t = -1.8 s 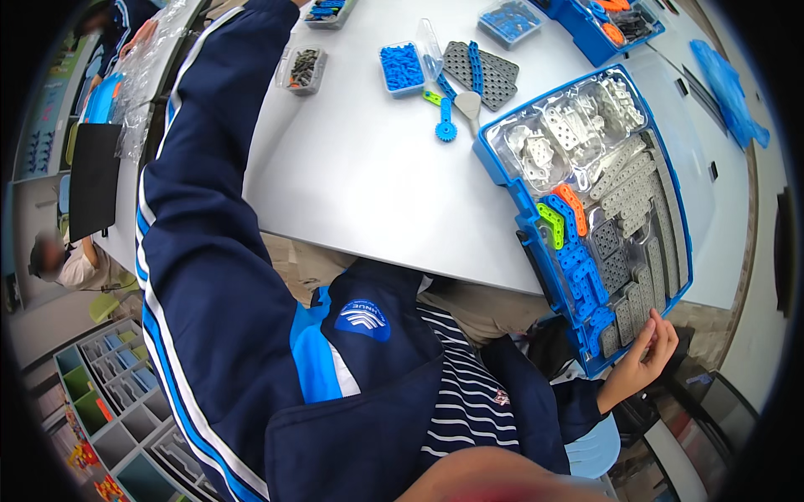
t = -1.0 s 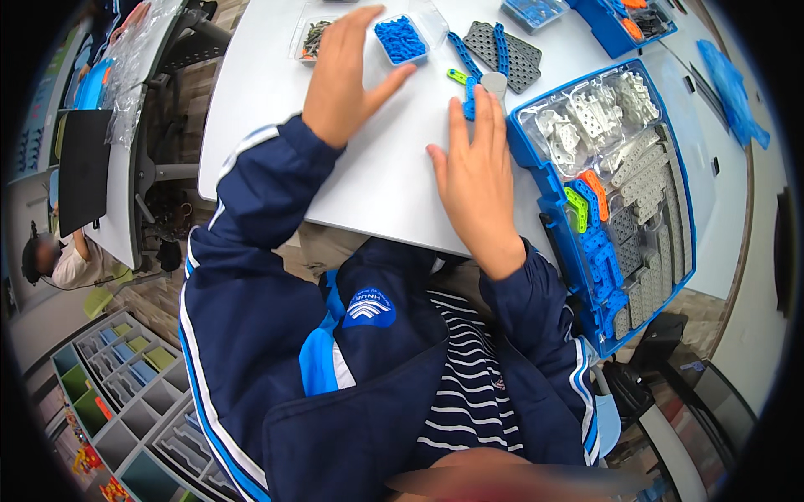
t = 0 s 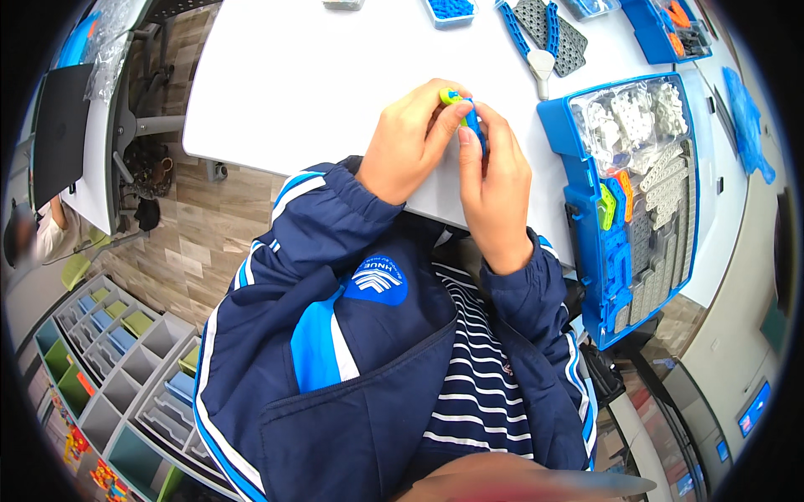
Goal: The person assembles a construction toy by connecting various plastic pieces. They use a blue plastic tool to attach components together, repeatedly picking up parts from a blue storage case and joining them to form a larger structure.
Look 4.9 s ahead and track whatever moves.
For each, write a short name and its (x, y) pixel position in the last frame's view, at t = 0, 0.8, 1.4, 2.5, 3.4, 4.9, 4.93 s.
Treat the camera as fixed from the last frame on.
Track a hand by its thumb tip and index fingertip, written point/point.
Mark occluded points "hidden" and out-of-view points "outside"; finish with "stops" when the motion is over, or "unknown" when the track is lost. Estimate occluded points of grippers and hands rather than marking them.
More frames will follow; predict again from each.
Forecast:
blue gear-ended arm piece: (474, 122) (461, 122) (475, 123) (441, 90) (435, 87) (444, 91) (417, 79)
lime green angled beam: (450, 98) (428, 90) (435, 113) (415, 123) (404, 119) (413, 107) (388, 99)
blue and grey plastic pliers: (539, 53) (539, 53) (539, 53) (539, 53) (488, 24) outside (620, 5)
left hand: (463, 107)/(466, 98) (450, 101)/(453, 106) (463, 122)/(469, 156) (430, 89)/(446, 87) (396, 71)/(437, 74) (404, 41)/(435, 71) (384, 38)/(418, 63)
right hand: (462, 134)/(476, 103) (448, 131)/(457, 104) (481, 134)/(474, 112) (490, 74)/(510, 56) (478, 26)/outside outside outside

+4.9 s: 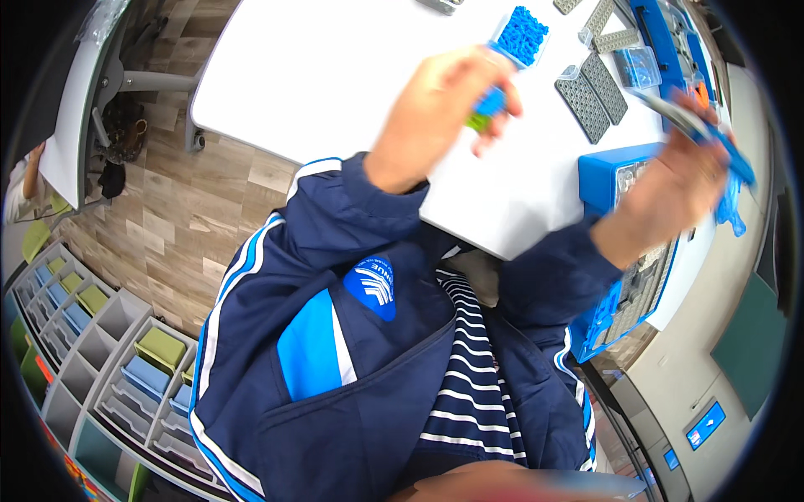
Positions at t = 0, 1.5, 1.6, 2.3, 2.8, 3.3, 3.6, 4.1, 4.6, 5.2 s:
blue gear-ended arm piece: (491, 102) (509, 39) (511, 35) (632, 289) (615, 297) (620, 301) (620, 284) (609, 284) (607, 275) (608, 270)
lime green angled beam: (477, 122) (486, 81) (486, 82) (626, 279) (609, 290) (609, 302) (609, 284) (597, 285) (594, 276) (594, 270)
blue and grey plastic pliers: (695, 125) (661, 125) (664, 135) (593, 415) (582, 431) (597, 389) (580, 344) stops
left hand: (516, 71)/(527, 104) (511, 31)/(517, 25) (520, 38)/(521, 27) (627, 301)/(639, 293) (609, 298)/(618, 297) (614, 305)/(620, 300) (615, 287)/(620, 281) (600, 288)/(609, 277) (598, 279)/(607, 270) (598, 276)/(608, 266)
right hand: (720, 138)/(718, 110) (654, 124)/(697, 100) (652, 151)/(701, 121) (595, 439)/(594, 436) (593, 440)/(585, 447) (599, 374)/(612, 374) (594, 328)/(611, 329) (592, 327)/(605, 326) stops

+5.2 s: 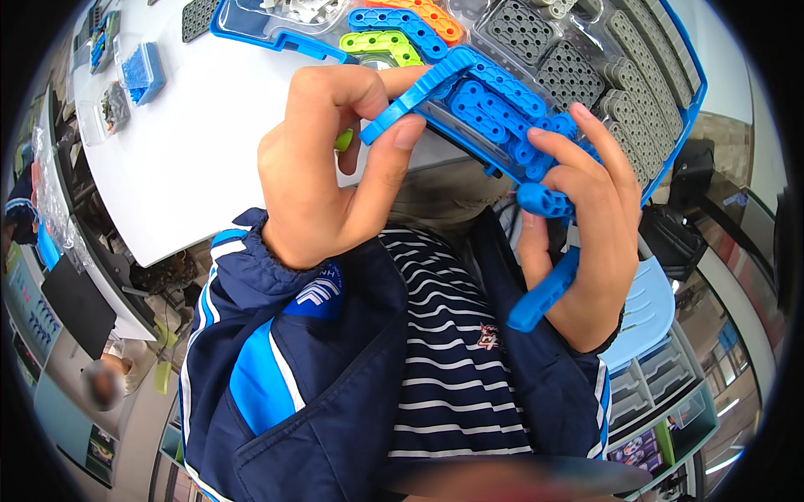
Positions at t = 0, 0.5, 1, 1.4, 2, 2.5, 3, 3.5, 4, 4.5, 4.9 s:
blue gear-ended arm piece: (416, 95) (436, 110) (465, 140) (548, 166) (549, 146) (550, 146) (551, 148) (546, 152) (559, 163) hidden hidden
lime green angled beam: (343, 139) (351, 149) hidden hidden hidden hidden hidden hidden (399, 173) (349, 170) (250, 138)
blue and grey plastic pliers: (555, 245) (563, 256) (562, 256) (637, 297) (629, 273) (602, 219) (604, 221) (596, 214) (687, 292) (480, 243) (384, 387)
small blue connector pin: hidden hidden hidden hidden hidden hidden hidden hidden (404, 153) (321, 168) (244, 136)
small blue connector pin: hidden hidden hidden hidden hidden hidden hidden hidden (392, 214) (380, 207) (279, 161)
left hand: (413, 122)/(374, 101) (428, 129)/(394, 104) (448, 155)/(423, 134) (501, 186)/(506, 180) (522, 198)/(511, 173) (506, 196)/(524, 179) (495, 192)/(523, 172) (486, 187)/(525, 155) (403, 180)/(457, 92) (326, 190)/(359, 74) (252, 160)/(244, 94)
right hand: (557, 205)/(557, 187) (559, 213)/(561, 199) (558, 208)/(567, 199) (598, 255)/(638, 224) (606, 231)/(629, 196) (591, 182)/(594, 133) (593, 181)/(593, 127) (581, 178)/(582, 127) (661, 228)/(686, 178) (394, 195)/(436, 145) (387, 470)/(479, 316)

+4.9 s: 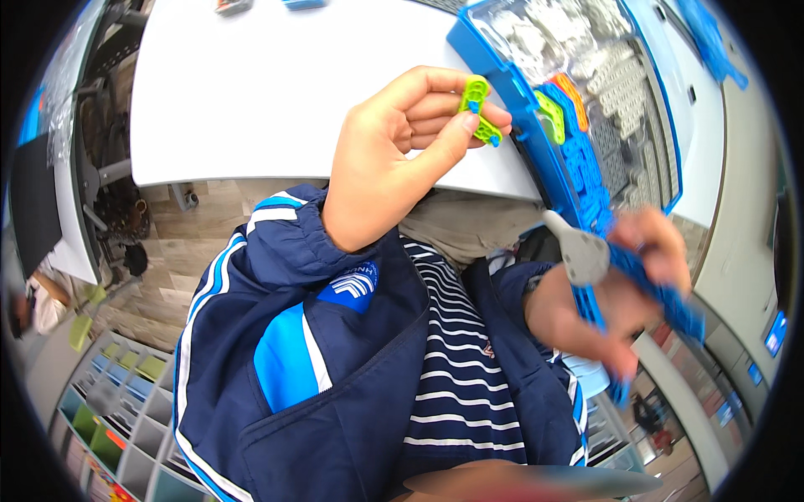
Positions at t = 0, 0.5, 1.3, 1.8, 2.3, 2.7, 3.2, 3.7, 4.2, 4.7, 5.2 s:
lime green angled beam: (479, 112) (456, 77) (252, 60) outside outside outside outside outside (283, 0) (272, 1) outside
blue and grey plastic pliers: (605, 279) (511, 157) outside outside outside outside outside outside outside outside (445, 27)
small blue connector pin: (474, 107) (431, 74) outside outside hidden hidden hidden hidden hidden hidden hidden
small blue connector pin: (495, 141) hidden hidden hidden hidden hidden outside outside hidden hidden hidden
left hand: (481, 127)/(486, 81) (436, 97)/(435, 63) (257, 61)/(255, 51) outside outside outside outside outside outside outside (266, 4)/outside
right hand: (600, 346)/(657, 228) (407, 222)/(604, 132) outside outside outside outside outside outside outside outside (366, 1)/outside

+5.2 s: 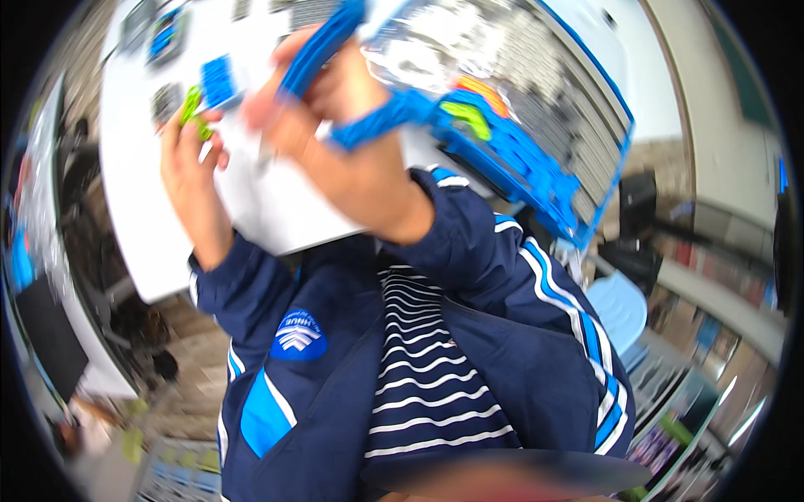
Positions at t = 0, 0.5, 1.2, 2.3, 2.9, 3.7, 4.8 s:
lime green angled beam: (193, 110) (499, 217) (536, 212) (472, 115) stops
blue and grey plastic pliers: (327, 107) (552, 259) (570, 245) (522, 226) (402, 254) (414, 267) (529, 280)
left hand: (194, 121)/(200, 104) (469, 205)/(487, 188) (518, 214)/(529, 189) (433, 116)/(452, 96) outside outside outside
right hand: (257, 119)/(279, 65) (511, 243)/(526, 219) (550, 227)/(556, 211) (479, 215)/(485, 193) (380, 256)/(380, 232) (402, 272)/(402, 244) (502, 286)/(504, 262)

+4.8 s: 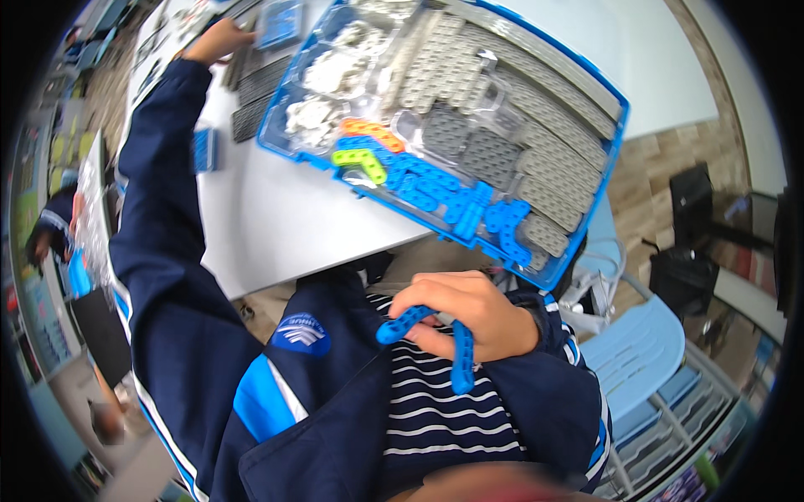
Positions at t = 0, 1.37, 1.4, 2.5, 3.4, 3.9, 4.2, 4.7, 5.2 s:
blue and grey plastic pliers: (437, 333) (669, 270) (670, 273) (625, 237) (588, 242) (631, 248) (639, 232) (639, 185) (632, 199)
long grey perforated plate: (236, 65) (614, 111) (618, 120) (611, 115) (591, 117) (595, 104) (585, 102) (582, 101) (571, 97)
medium grey perforated plate: (560, 147) (560, 147) (560, 147) (560, 147) (549, 166) (588, 166) (597, 157) (638, 126) (636, 140)
left hand: (253, 35)/(241, 40) (577, 82)/(586, 81) (581, 91)/(588, 90) (577, 104)/(587, 100) (572, 117)/(584, 107) (525, 79)/(556, 78) (496, 80)/(539, 80) (494, 84)/(536, 81) (494, 85)/(530, 83)
right hand: (404, 336)/(399, 313) (673, 272)/(656, 247) (672, 272)/(655, 248) (604, 200)/(618, 188) (572, 202)/(584, 185) (608, 195)/(628, 198) (624, 183)/(643, 185) (623, 148)/(631, 144) (614, 158)/(620, 150)

